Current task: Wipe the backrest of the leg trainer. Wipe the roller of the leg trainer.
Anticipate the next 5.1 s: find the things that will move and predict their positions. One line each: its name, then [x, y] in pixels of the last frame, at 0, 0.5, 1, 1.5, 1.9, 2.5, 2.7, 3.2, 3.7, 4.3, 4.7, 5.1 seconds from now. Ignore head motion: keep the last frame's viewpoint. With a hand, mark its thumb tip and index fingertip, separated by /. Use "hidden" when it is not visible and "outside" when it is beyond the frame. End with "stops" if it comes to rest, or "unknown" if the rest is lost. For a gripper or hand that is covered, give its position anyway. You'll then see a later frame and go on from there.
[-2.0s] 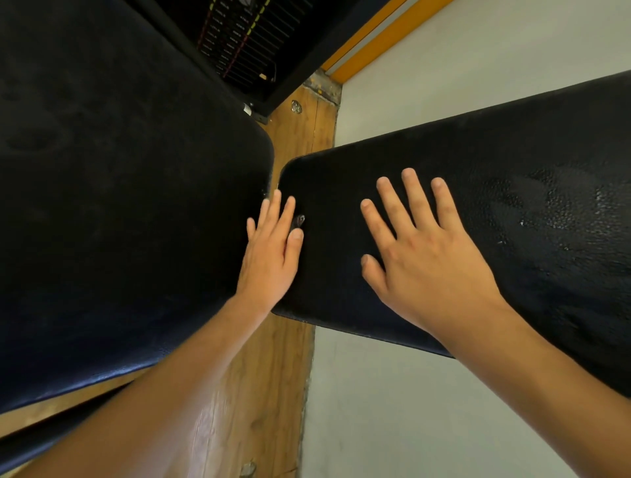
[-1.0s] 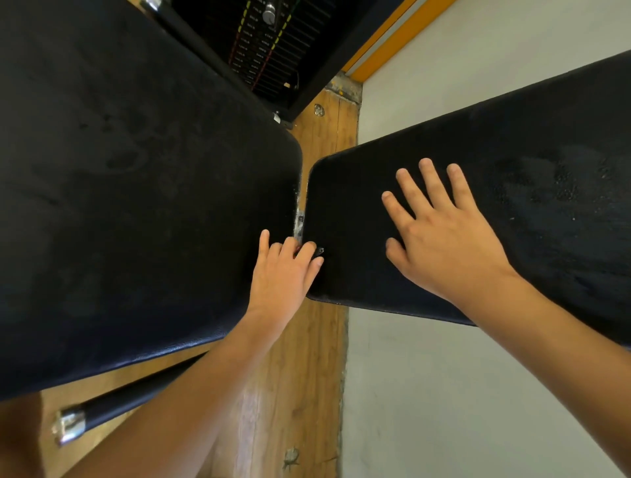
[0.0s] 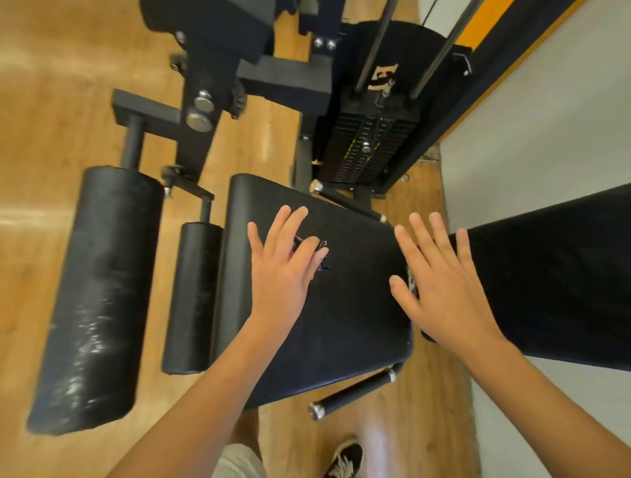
pink and grey rag: [315, 252] [188, 279] outside outside outside outside outside [62, 164] [110, 179] [142, 216] [136, 215] [142, 209]
left hand: [315, 246]/[312, 245] [176, 251]/[171, 252] outside outside outside outside outside [69, 141]/[82, 140] [128, 167]/[137, 169] [135, 211]/[163, 218] [126, 208]/[161, 206] [134, 202]/[170, 200]
right hand: [396, 270]/[405, 224] [335, 273]/[350, 223] [162, 267]/[181, 211] [3, 266]/[35, 213] outside outside outside [35, 291]/[73, 297] [89, 289]/[126, 301] stops

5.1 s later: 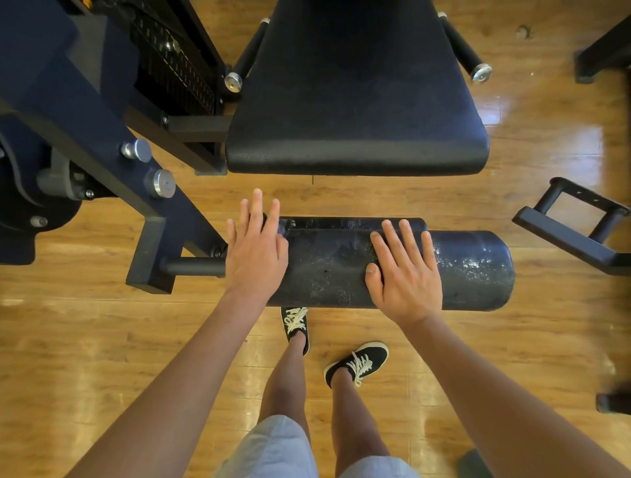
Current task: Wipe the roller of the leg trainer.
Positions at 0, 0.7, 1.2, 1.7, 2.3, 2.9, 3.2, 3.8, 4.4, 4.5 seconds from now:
pink and grey rag: [283, 227] hidden hidden [324, 227] [341, 229] [343, 230] [358, 232] [358, 230] [366, 230] [391, 233]
left hand: [276, 231]/[270, 201] [308, 235]/[298, 203] [308, 234]/[298, 201] [321, 235]/[310, 203] [338, 236]/[329, 207] [341, 234]/[329, 203] [353, 235]/[344, 203] [354, 233]/[340, 201] [365, 230]/[353, 200] [389, 235]/[378, 201]
right hand: [375, 259]/[381, 231] [374, 258]/[380, 231] [374, 259]/[381, 232] [374, 259]/[381, 233] [373, 259]/[379, 232] [432, 250]/[440, 226] stops

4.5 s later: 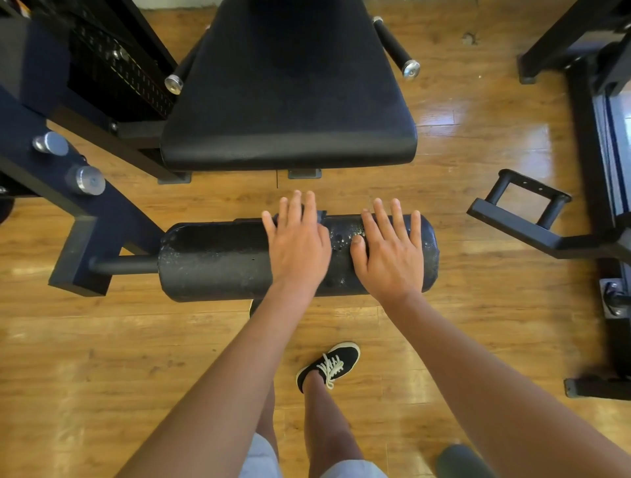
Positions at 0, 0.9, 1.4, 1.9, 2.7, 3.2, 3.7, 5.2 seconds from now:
pink and grey rag: [319, 218] [298, 224] [295, 226] [333, 219] [333, 212] [342, 210] [350, 211] [392, 229]
left hand: [317, 219]/[305, 187] [300, 229]/[290, 198] [258, 225]/[258, 205] [257, 226]/[259, 213] [256, 226]/[256, 212] [256, 226]/[257, 213] [257, 226]/[257, 212] [232, 254]/[223, 223]
right hand: [361, 233]/[371, 211] [310, 216]/[310, 196] [295, 213]/[297, 217] [333, 211]/[331, 209] [335, 212]/[335, 209] [343, 214]/[351, 183] [350, 215]/[359, 184] [379, 237]/[395, 207]

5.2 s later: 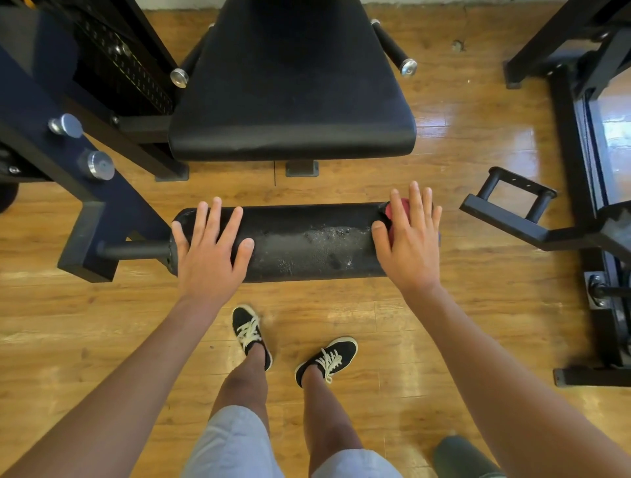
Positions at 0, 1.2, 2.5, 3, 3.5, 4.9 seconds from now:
pink and grey rag: [396, 213] [374, 211] [302, 215] [291, 214] [282, 214] [232, 224]
left hand: [243, 237]/[233, 208] [233, 246]/[220, 213] [247, 254]/[219, 211] [247, 253]/[220, 211] [247, 253]/[221, 210] [235, 230]/[235, 206]
right hand: [384, 220]/[398, 192] [367, 215]/[378, 191] [286, 220]/[305, 197] [272, 219]/[293, 195] [266, 221]/[286, 196] [322, 222]/[329, 201]

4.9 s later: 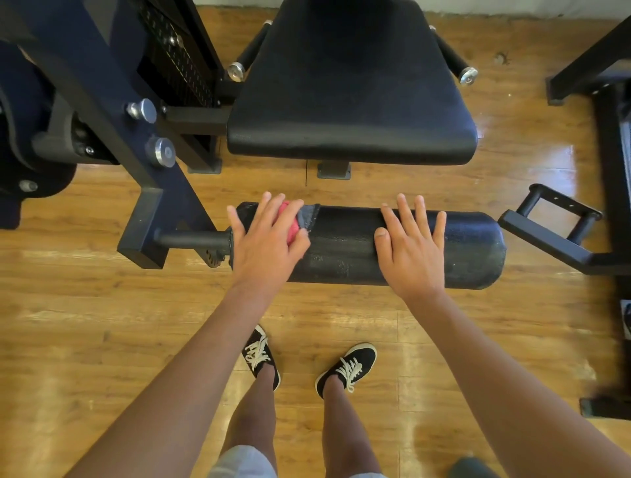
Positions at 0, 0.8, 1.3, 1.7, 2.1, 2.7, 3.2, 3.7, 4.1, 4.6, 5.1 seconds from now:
pink and grey rag: [293, 221] [253, 220] [264, 236] [263, 234] [294, 233] [311, 238] [315, 238] [346, 240] [337, 237] [355, 237] [402, 247]
left hand: [296, 227]/[297, 203] [255, 230]/[251, 206] [267, 250]/[256, 219] [267, 247]/[256, 217] [296, 247]/[284, 219] [316, 251]/[305, 223] [321, 250]/[307, 222] [350, 253]/[341, 223] [343, 251]/[328, 222] [362, 250]/[347, 221] [409, 260]/[394, 225]
right hand: [385, 226]/[389, 205] [384, 225]/[387, 204] [388, 229]/[392, 207] [391, 239]/[400, 212] [391, 239]/[400, 211] [393, 240]/[400, 210] [403, 245]/[412, 213] [423, 249]/[433, 215] [434, 256]/[445, 221] [442, 265]/[453, 230] [444, 257]/[452, 226]

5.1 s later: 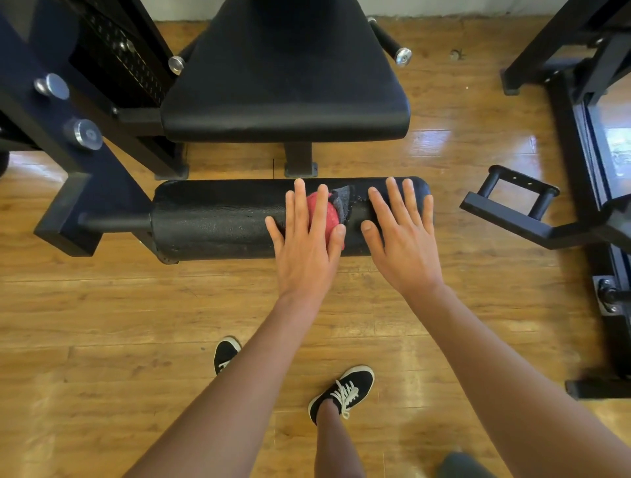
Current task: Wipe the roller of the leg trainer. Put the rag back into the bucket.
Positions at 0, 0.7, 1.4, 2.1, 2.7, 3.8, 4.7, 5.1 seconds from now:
pink and grey rag: [326, 210] [316, 211] [350, 209] [377, 213] [360, 212] hidden hidden hidden
left hand: [335, 223]/[317, 187] [267, 216]/[263, 190] stops
right hand: [370, 217]/[379, 187] [310, 222]/[318, 189] [350, 219]/[357, 190] [371, 222]/[386, 196] [360, 223]/[365, 193] unknown

